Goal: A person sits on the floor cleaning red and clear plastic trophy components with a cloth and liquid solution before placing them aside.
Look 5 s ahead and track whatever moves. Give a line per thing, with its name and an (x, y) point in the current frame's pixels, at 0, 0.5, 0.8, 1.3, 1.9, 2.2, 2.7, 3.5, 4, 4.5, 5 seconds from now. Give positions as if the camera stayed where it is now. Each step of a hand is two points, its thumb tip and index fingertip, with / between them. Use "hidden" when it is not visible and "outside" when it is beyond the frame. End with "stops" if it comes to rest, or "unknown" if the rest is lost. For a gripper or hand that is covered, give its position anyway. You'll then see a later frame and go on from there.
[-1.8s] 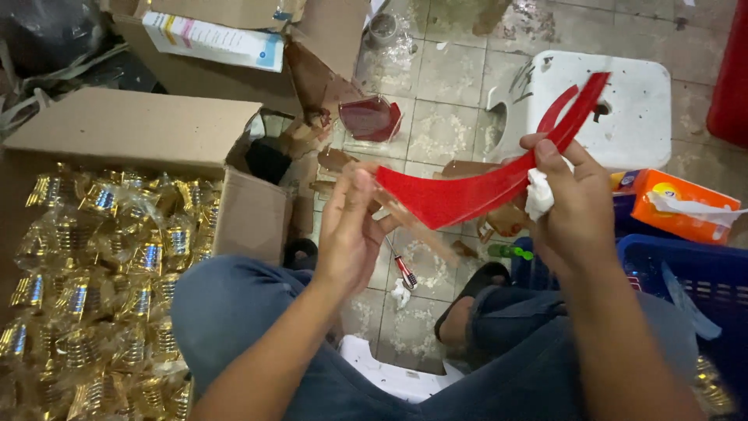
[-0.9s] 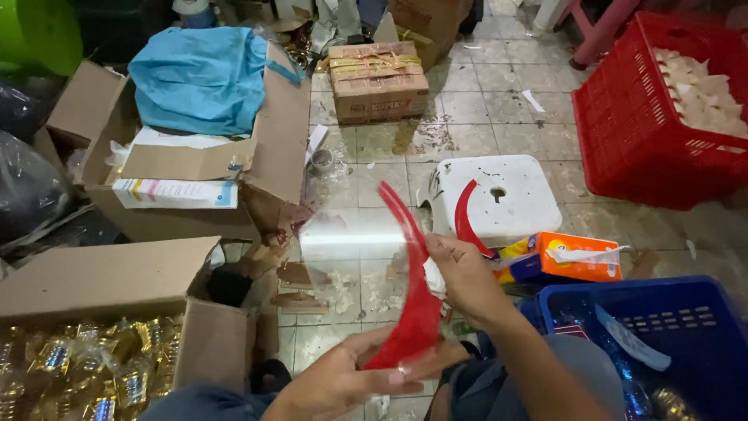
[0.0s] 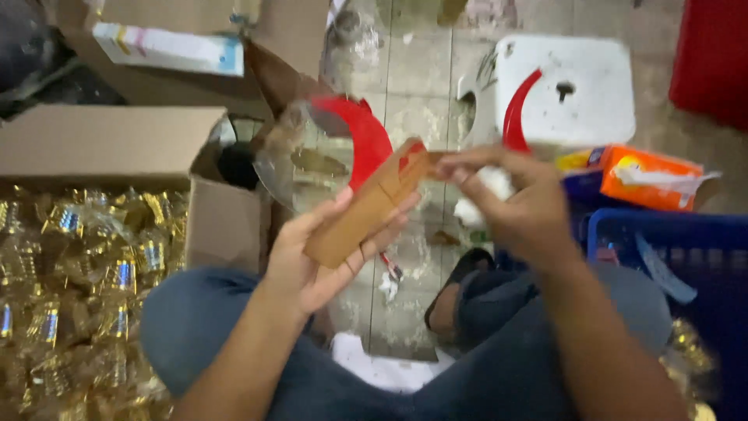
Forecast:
red and clear acrylic trophy with brown base: (360, 158) (324, 126) (289, 122) (295, 126) (325, 124) (349, 132) (355, 131) (360, 135) (361, 146) (374, 156) (391, 153)
crumpled white tissue: (483, 195) (557, 158) (563, 154) (534, 162) (497, 178) (480, 191) (475, 191) (480, 194) (485, 187) (487, 185) (508, 177)
left hand: (340, 192)/(384, 174) (328, 185)/(345, 134) (299, 183)/(308, 129) (309, 198)/(313, 127) (337, 206)/(349, 140) (359, 215)/(375, 160) (364, 213)/(382, 164) (365, 216)/(380, 165) (377, 228)/(391, 183) (366, 209)/(400, 189) (403, 253)/(414, 202)
right hand: (457, 177)/(452, 164) (538, 128)/(538, 115) (545, 124)/(545, 116) (500, 136)/(506, 121) (453, 165)/(462, 131) (438, 182)/(442, 152) (433, 185)/(439, 144) (436, 187)/(440, 157) (442, 183)/(452, 173) (446, 181)/(453, 161) (488, 152)/(491, 149)

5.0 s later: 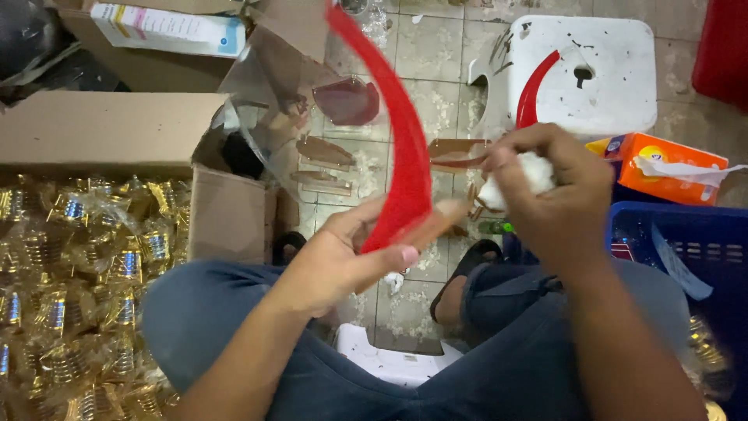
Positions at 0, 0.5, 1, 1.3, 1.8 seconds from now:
red and clear acrylic trophy with brown base: (395, 152) (486, 204) (501, 175) (445, 266) (485, 209)
crumpled white tissue: (520, 179) (589, 120) (396, 209) (418, 145) (604, 88)
left hand: (408, 260)/(419, 204) (425, 332)/(457, 274) (409, 333)/(428, 256) (405, 331)/(432, 257) (408, 337)/(451, 231)
right hand: (500, 151)/(502, 148) (589, 141)/(629, 88) (427, 219)/(402, 202) (437, 193)/(412, 171) (611, 106)/(598, 71)

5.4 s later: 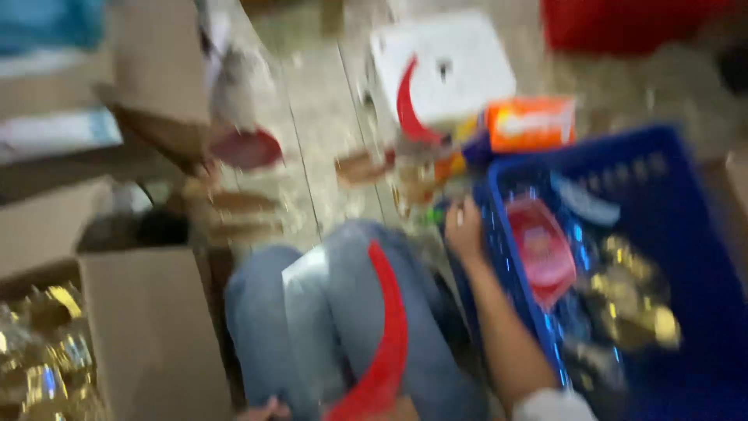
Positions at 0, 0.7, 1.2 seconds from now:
red and clear acrylic trophy with brown base: (362, 333) (362, 333) (364, 297)
crumpled white tissue: (460, 216) (432, 199) (445, 216)
small green bottle: (434, 215) (428, 189) (431, 197)
left hand: (274, 420)/(272, 401) outside/(266, 385) (356, 402)/(302, 369)
right hand: (452, 207)/(449, 200) (419, 195)/(429, 179) (423, 209)/(440, 182)

